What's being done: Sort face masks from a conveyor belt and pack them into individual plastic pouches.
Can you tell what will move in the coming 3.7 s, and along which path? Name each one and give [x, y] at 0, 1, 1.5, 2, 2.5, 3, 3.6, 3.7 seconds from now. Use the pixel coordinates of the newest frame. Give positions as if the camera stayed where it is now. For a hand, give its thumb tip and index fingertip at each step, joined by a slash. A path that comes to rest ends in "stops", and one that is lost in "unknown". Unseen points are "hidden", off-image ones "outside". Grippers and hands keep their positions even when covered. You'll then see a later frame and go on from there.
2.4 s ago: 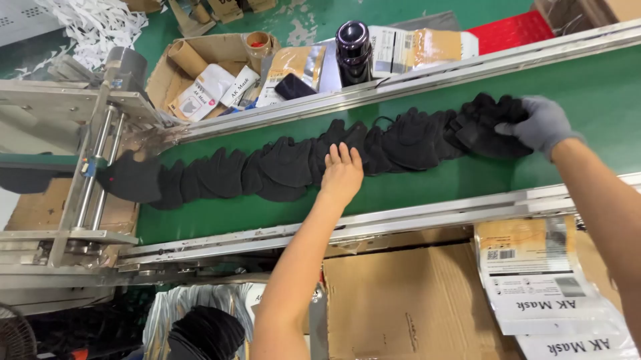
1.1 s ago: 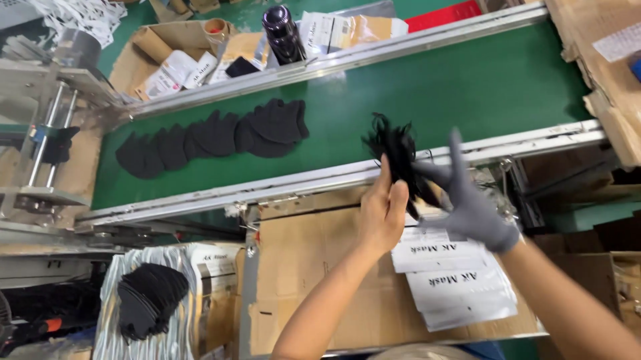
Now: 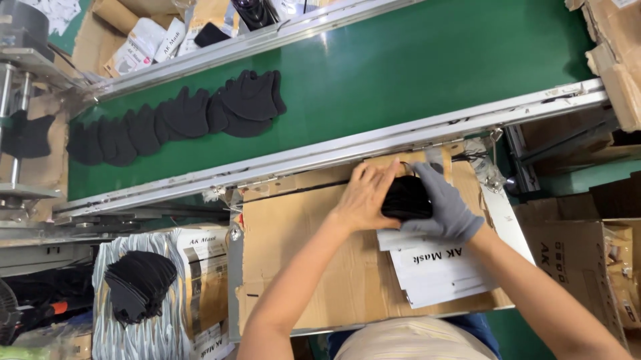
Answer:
stack of black face masks: [407, 198] [446, 164] [465, 188] [464, 228] [474, 214] hidden hidden hidden
AK Mask plastic pouch: [413, 232] [413, 232] [409, 205] [402, 200] [419, 217] [401, 289] [298, 241] [276, 241]
left hand: [403, 224]/[394, 155] [411, 215]/[412, 184] [421, 240]/[424, 233] [436, 222]/[440, 215] [453, 259]/[449, 229] [409, 264]/[419, 263] [276, 205]/[273, 198] [273, 199]/[269, 196]
right hand: [403, 225]/[424, 158] [439, 208]/[441, 153] [467, 215]/[459, 176] [457, 234]/[448, 219] [453, 236]/[441, 229] [422, 291]/[415, 277] [429, 249]/[426, 241] [467, 212]/[467, 200]

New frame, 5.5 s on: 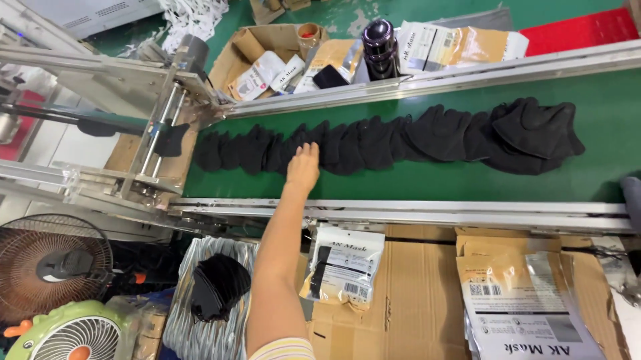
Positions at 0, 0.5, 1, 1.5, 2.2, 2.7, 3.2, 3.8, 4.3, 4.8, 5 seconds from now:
stack of black face masks: [451, 138] [460, 132] [575, 138] [607, 113] [492, 144] [494, 228] [498, 267] [495, 273] [514, 275] [567, 281] [536, 338]
AK Mask plastic pouch: [521, 305] [521, 305] [521, 305] [521, 305] [521, 305] [521, 305] [521, 305] [521, 305] [521, 305] [503, 304] [474, 279]
left hand: [314, 162]/[313, 140] [346, 154]/[347, 135] [439, 153]/[444, 127] [445, 155]/[444, 116] [430, 141]/[429, 127] [497, 258]/[473, 210] [495, 315]/[493, 228] [471, 278]/[497, 239] [488, 341]/[498, 317] [509, 347]/[514, 336] [499, 299]/[505, 295]

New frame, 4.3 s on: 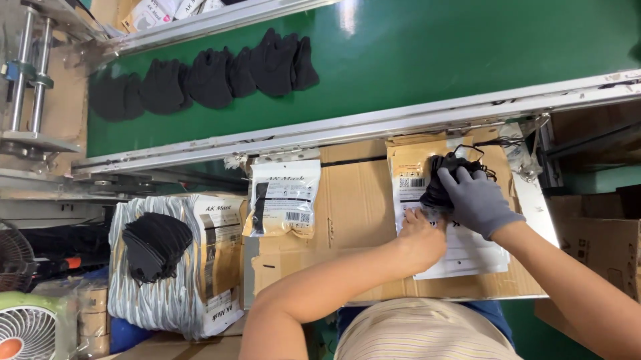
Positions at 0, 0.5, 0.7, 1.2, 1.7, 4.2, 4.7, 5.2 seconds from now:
stack of black face masks: [451, 180] [492, 175] [472, 232] [476, 227] [462, 266] hidden hidden hidden
AK Mask plastic pouch: [421, 190] [435, 193] [409, 178] [410, 200] [417, 278] [337, 190] stops
small bunch of black masks: hidden hidden hidden hidden hidden [140, 240] [94, 260] [288, 52]
left hand: [430, 238]/[437, 216] [448, 238]/[451, 228] [436, 199]/[442, 194] [455, 232]/[460, 204] [449, 257]/[449, 254] [159, 229]/[140, 240] [114, 255]/[104, 257] [289, 71]/[291, 43]
right hand: [450, 209]/[443, 171] [490, 201]/[489, 159] [483, 236]/[480, 214] [457, 246]/[451, 224] [448, 294]/[445, 277] unknown

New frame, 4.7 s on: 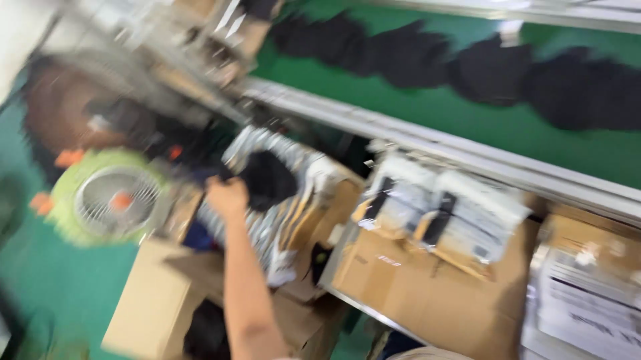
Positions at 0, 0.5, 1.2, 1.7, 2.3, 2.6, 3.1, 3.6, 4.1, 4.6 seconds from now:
stack of black face masks: [551, 85] [551, 85] [627, 117] [597, 129] outside [602, 294] [587, 294] [621, 319] outside outside
AK Mask plastic pouch: [591, 290] [591, 290] [591, 290] [591, 290] [591, 290] [591, 290] [591, 290] [591, 290] [571, 293] [624, 345]
small bunch of black masks: [215, 175] [508, 76] [500, 80] [548, 87] hidden hidden hidden hidden hidden hidden
left hand: [231, 179]/[222, 176] [494, 95]/[519, 68] [499, 128]/[507, 94] [543, 125]/[549, 105] outside [597, 325]/outside [579, 316]/[629, 261] [551, 358]/[567, 346] [578, 324]/[571, 334] outside

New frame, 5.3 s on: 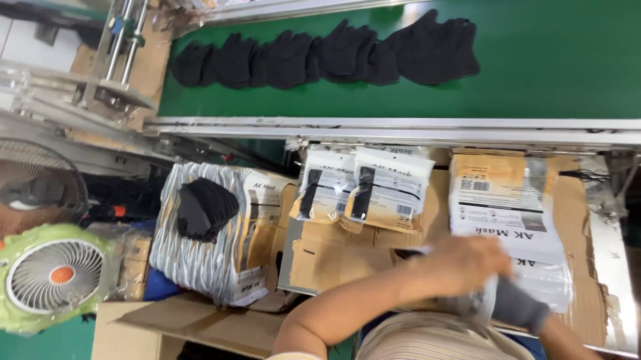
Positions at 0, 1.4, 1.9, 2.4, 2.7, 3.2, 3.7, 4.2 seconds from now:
AK Mask plastic pouch: [456, 285] [330, 178] stops
stack of black face masks: [346, 55] [346, 55] [346, 55] [447, 0] [487, 3] [579, 0] [568, 184] [545, 197]
left hand: [504, 282]/[501, 276] [325, 155]/[306, 136] [294, 80]/[290, 60] [358, 74]/[356, 48] [429, 81]/[431, 33] [476, 103]/[483, 45] [486, 221]/[503, 138] [477, 224]/[504, 154]
right hand: [480, 288]/[465, 279] [467, 191]/[459, 152] unknown

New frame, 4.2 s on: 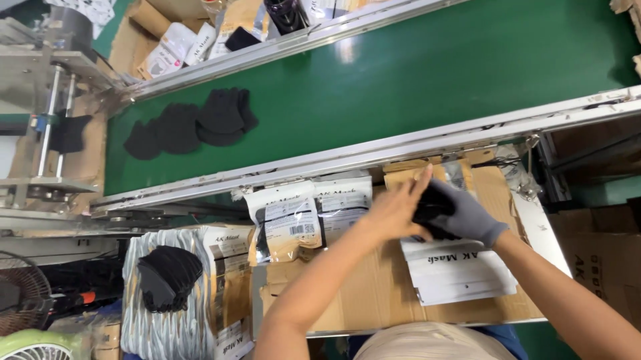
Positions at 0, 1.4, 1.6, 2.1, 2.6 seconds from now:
stack of black face masks: [433, 205] [480, 237] [499, 228] hidden hidden
AK Mask plastic pouch: [441, 235] [411, 223] [437, 226] [422, 284] [385, 222]
left hand: [421, 230]/[424, 164] [452, 246]/[451, 220] [467, 267]/[468, 238] [457, 278]/[465, 273] [370, 188]/[365, 186]
right hand: [434, 224]/[427, 179] [461, 249]/[453, 235] [462, 266]/[458, 247] [448, 301]/[440, 281] [443, 257]/[438, 252]

